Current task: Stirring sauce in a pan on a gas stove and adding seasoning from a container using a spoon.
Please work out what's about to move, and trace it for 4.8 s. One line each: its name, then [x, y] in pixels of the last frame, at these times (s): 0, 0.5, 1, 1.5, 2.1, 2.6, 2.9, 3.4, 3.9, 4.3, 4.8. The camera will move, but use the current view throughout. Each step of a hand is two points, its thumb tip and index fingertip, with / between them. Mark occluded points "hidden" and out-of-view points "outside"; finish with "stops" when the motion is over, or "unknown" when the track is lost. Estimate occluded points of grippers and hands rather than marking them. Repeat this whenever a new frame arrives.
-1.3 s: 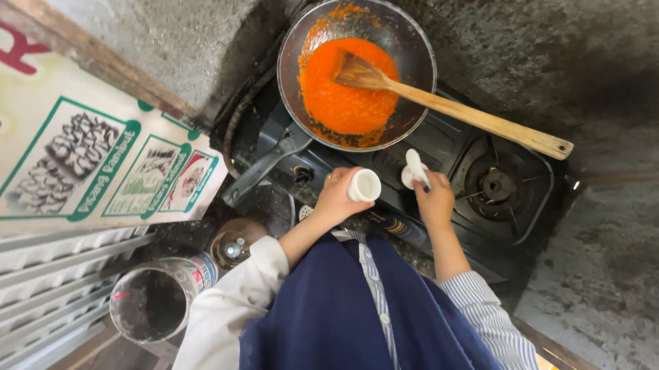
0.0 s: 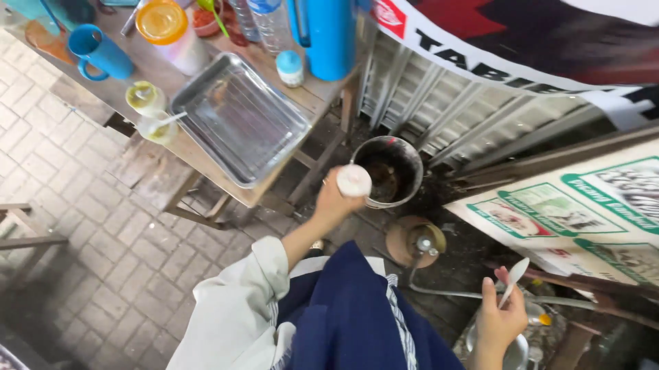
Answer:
small white seasoning jar (pink-lidded): [350, 185] [305, 96] stops
pale pink jar lid: [354, 180] [307, 89] [303, 83] stops
small white seasoning jar (blue-lidded): [291, 75] [291, 75] [289, 74] [265, 54] [420, 255] outside outside outside outside outside outside
blue jar lid: [288, 63] [288, 63] [289, 63] [266, 46] [436, 259] outside outside outside stops
white plastic spoon: [513, 281] [451, 254] [463, 266] [462, 268] [437, 245] outside outside outside outside outside outside
left hand: [365, 200]/[349, 173] [324, 106]/[301, 89] [291, 86]/[273, 62] [286, 64]/[259, 38] [421, 282]/[446, 241] outside outside outside outside outside outside
right hand: [490, 280]/[502, 271] [437, 255]/[446, 250] [448, 271]/[460, 262] [446, 273]/[462, 264] [431, 260]/[448, 256] outside outside outside outside outside outside

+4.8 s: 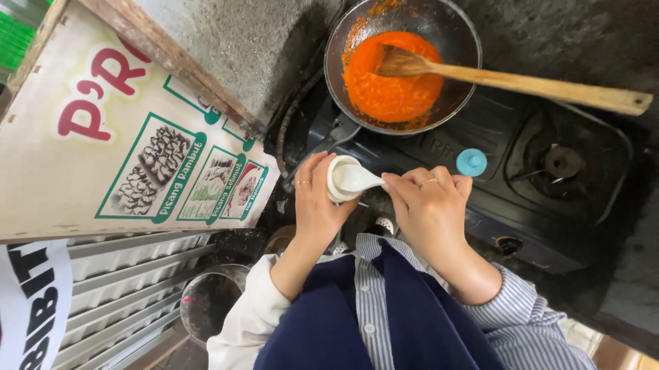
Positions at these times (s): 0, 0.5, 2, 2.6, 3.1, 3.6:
small white seasoning jar (blue-lidded): [343, 179] [346, 166] [363, 198] outside outside outside
blue jar lid: [472, 162] hidden [369, 191] outside outside outside
white plastic spoon: [362, 180] [426, 83] [385, 183] [211, 347] outside outside
left hand: [360, 190]/[333, 158] [366, 173]/[332, 145] [383, 205]/[357, 178] outside outside outside
right hand: [392, 180]/[389, 185] [446, 92]/[449, 92] [376, 196]/[373, 177] [223, 361]/[215, 345] outside outside

